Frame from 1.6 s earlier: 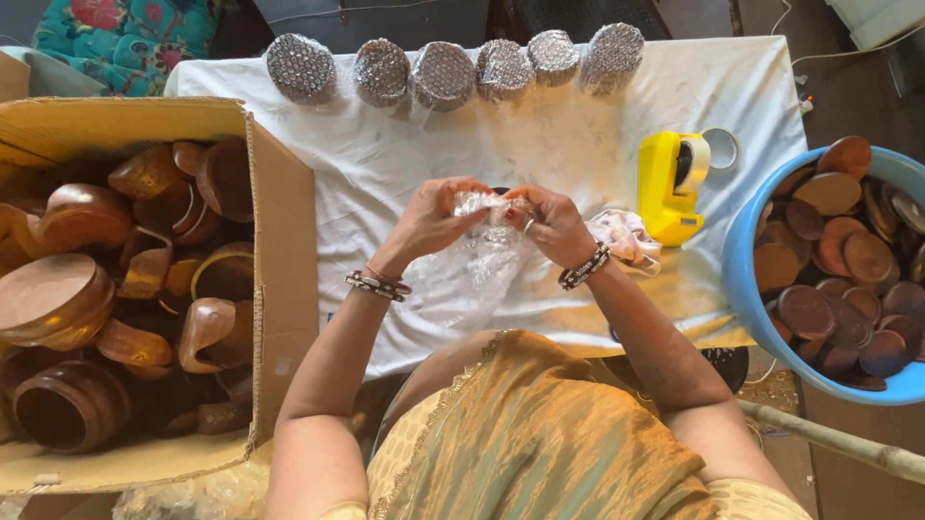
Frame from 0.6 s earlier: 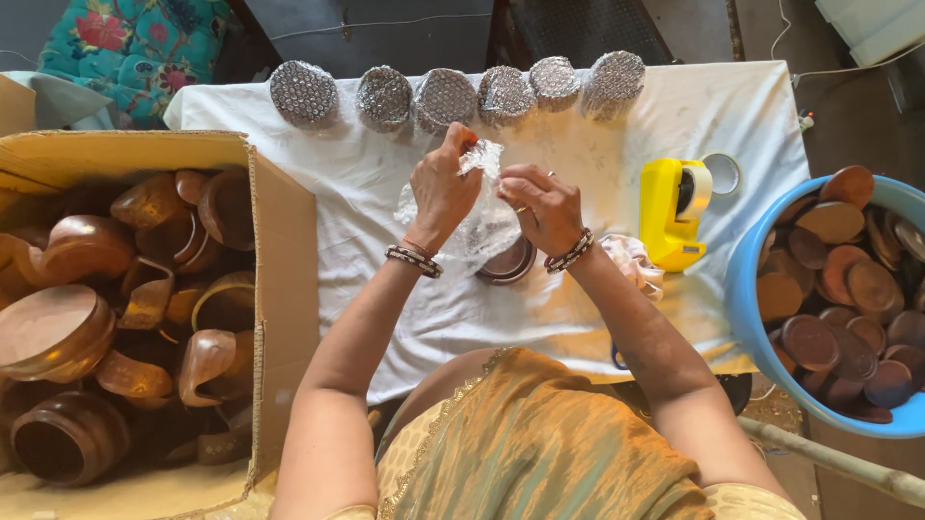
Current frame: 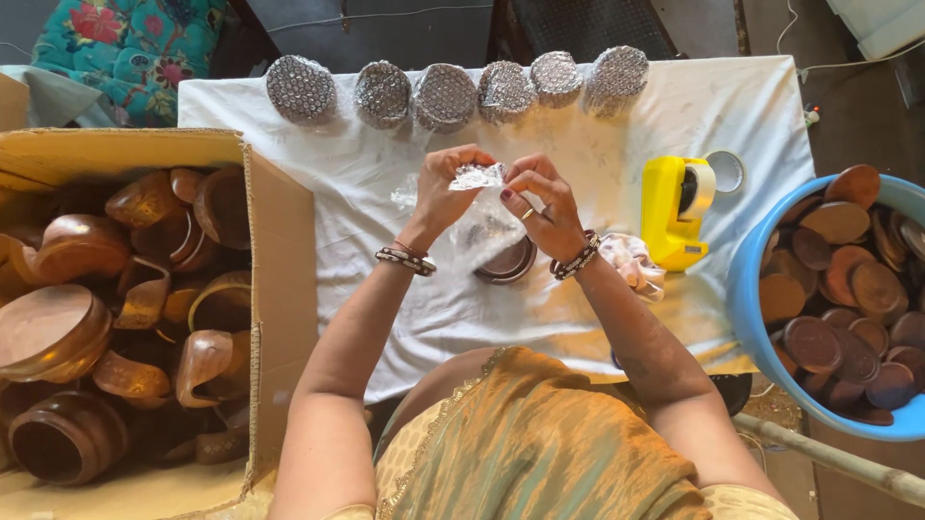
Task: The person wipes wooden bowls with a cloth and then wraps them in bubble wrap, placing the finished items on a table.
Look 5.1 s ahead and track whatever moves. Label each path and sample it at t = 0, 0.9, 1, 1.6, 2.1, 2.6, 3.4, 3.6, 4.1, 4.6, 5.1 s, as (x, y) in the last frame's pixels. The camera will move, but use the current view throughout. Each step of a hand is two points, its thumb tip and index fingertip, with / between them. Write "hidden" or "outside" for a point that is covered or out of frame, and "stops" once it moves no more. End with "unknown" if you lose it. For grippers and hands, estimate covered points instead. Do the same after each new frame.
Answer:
clear bubble wrap sheet: (470, 224) (461, 199) (463, 197) (355, 163) (382, 217) (440, 226) (460, 233) (462, 233) (461, 228) (460, 227) (460, 238)
round wooden holder with coasters: (502, 251) (502, 251) (502, 251) (491, 243) (550, 221) (576, 214) stops
left hand: (487, 181)/(491, 163) (420, 157)/(435, 170) (421, 166)/(422, 172) (431, 232)/(424, 223) (451, 295)/(444, 289) (499, 328)/(497, 290) (474, 271)/(467, 230) (477, 273)/(466, 228) (479, 270)/(465, 223) (477, 267)/(464, 226) (468, 295)/(461, 249)
right hand: (504, 196)/(509, 196) (531, 190)/(530, 189) (539, 191)/(541, 186) (461, 269)/(462, 226) (527, 237)/(520, 208) (448, 295)/(435, 267) (482, 302)/(478, 246) (482, 299)/(478, 247) (481, 294)/(479, 243) (479, 287)/(474, 243) (485, 302)/(479, 247)

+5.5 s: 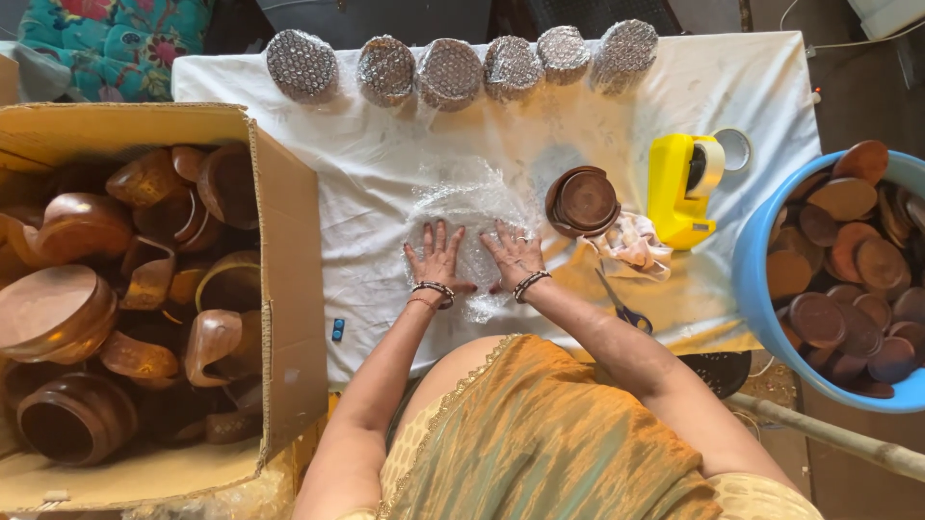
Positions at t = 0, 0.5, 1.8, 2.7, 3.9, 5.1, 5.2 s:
clear bubble wrap sheet: (468, 228) (466, 226) (460, 236) (449, 243) (450, 239) (444, 220) (433, 230)
round wooden holder with coasters: (581, 202) (581, 202) (559, 206) (563, 207) (573, 205) stops
pale pink wiping cloth: (630, 247) (630, 247) (630, 247) (529, 266) (531, 248) (616, 257) (625, 266)
left hand: (474, 292)/(461, 227) (475, 290)/(462, 226) (476, 300)/(502, 275) (474, 298)/(491, 274) (474, 297)/(491, 275) (459, 246)/(477, 231) (460, 239)/(486, 223)
right hand: (492, 297)/(482, 234) (489, 293)/(482, 235) (548, 235)/(552, 228) (560, 234)/(560, 231) (569, 233)/(571, 205) (548, 259)/(541, 252) (518, 268)/(506, 250)

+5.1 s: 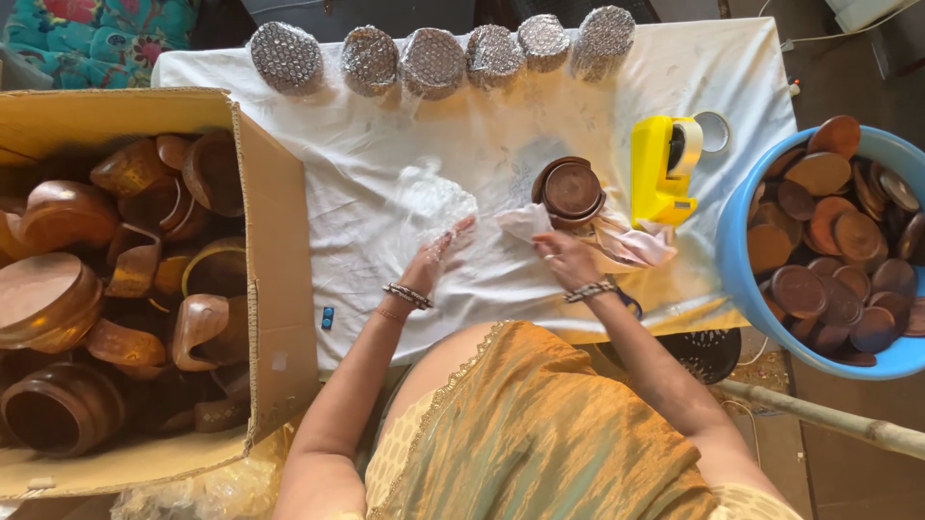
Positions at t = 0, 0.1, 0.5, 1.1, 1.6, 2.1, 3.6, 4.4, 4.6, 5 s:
clear bubble wrap sheet: (437, 209) (427, 219) (389, 226) (469, 228) (426, 235) (417, 227) (444, 222) (451, 228) (461, 231) (474, 234)
left hand: (452, 234)/(470, 220) (453, 227)/(479, 211) (433, 216)/(423, 190) (448, 243)/(444, 220) (441, 217)/(456, 204) (392, 203)/(440, 181) (451, 256)/(446, 222) (463, 276)/(458, 253) (454, 272)/(449, 254) (433, 265)/(439, 255)
right hand: (541, 248)/(534, 241) (511, 257)/(500, 240) (489, 242)/(478, 213) (512, 211)/(508, 217) (478, 246)/(461, 251) (479, 235)/(483, 224) (502, 235)/(498, 235) (496, 244)/(491, 234) (513, 231)/(513, 227) (545, 238)/(541, 239)

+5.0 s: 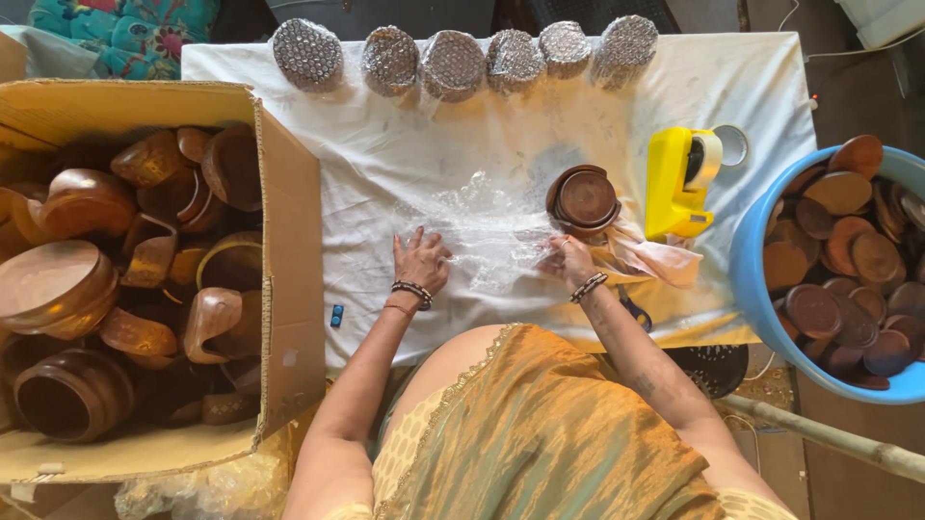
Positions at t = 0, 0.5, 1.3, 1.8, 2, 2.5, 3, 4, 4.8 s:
clear bubble wrap sheet: (484, 234) (473, 245) (448, 239) (428, 237) (437, 240) (443, 222) (467, 230) (461, 221) (461, 221)
pale pink wiping cloth: (636, 256) (636, 256) (627, 250) (645, 268) (657, 271) stops
left hand: (442, 263)/(448, 254) (473, 227)/(455, 199) (477, 283)/(472, 229) (472, 282)/(462, 243) (476, 283)/(470, 234) (479, 285)/(476, 224) (484, 232)/(484, 197) (492, 287)/(494, 229) (490, 293)/(503, 235)
right hand: (556, 240)/(551, 242) (526, 245)/(530, 249) (570, 253)/(567, 249) (663, 291)/(668, 287) (595, 255)/(596, 246) (510, 278)/(503, 253) (519, 280)/(518, 259) (537, 253)/(536, 261) (543, 254)/(553, 229)

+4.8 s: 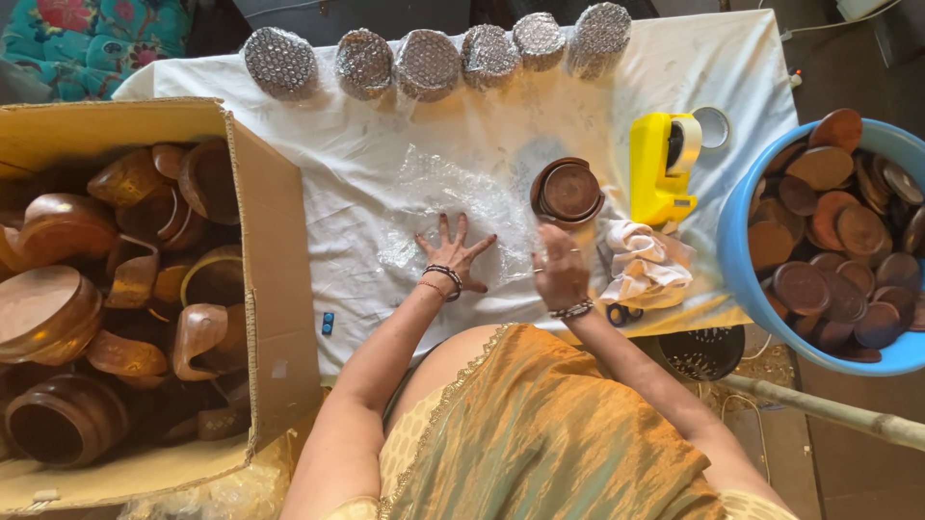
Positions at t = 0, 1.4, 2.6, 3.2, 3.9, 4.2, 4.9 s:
round wooden holder with coasters: (567, 192) (567, 192) (565, 192) (569, 195) (497, 231) (478, 247) (464, 250)
left hand: (486, 295)/(495, 236) (496, 288)/(494, 246) (496, 291)/(506, 259) (496, 291)/(506, 259) (499, 284)/(496, 256) (433, 237)/(441, 226) (446, 238)/(449, 222)
right hand: (535, 252)/(544, 226) (498, 268)/(498, 235) (558, 227)/(561, 219) (587, 225)/(574, 220) (528, 260)/(521, 263) (502, 274)/(499, 274) (486, 285)/(483, 272)

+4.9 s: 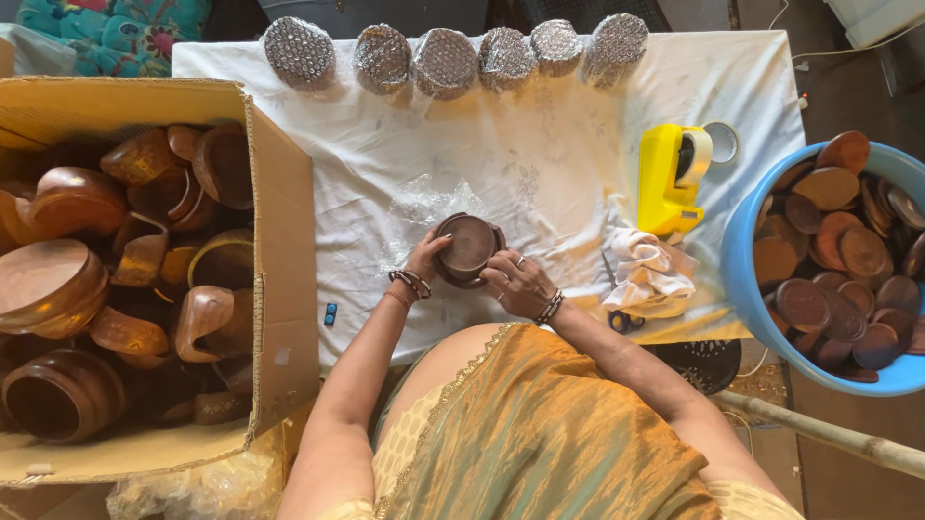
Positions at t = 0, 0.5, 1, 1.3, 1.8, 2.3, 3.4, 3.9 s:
clear bubble wrap sheet: (441, 221) (441, 221) (444, 221) (445, 232) (470, 257) (460, 235) (439, 205) (459, 209)
round wooden holder with coasters: (467, 250) (469, 256) (488, 244) (521, 234) (474, 257) (520, 192) (466, 238) (529, 196)
left hand: (449, 238)/(453, 222) (454, 244)/(455, 226) (446, 237)/(452, 231) (468, 263)/(466, 246) (488, 295)/(500, 288) (478, 302)/(461, 307) (497, 299)/(499, 298) (494, 271)/(493, 245)
right hand: (487, 286)/(484, 273) (479, 282)/(464, 262) (502, 280)/(501, 241) (531, 264)/(540, 226) (488, 288)/(486, 245) (525, 221)/(536, 182) (479, 267)/(481, 220) (527, 222)/(549, 185)

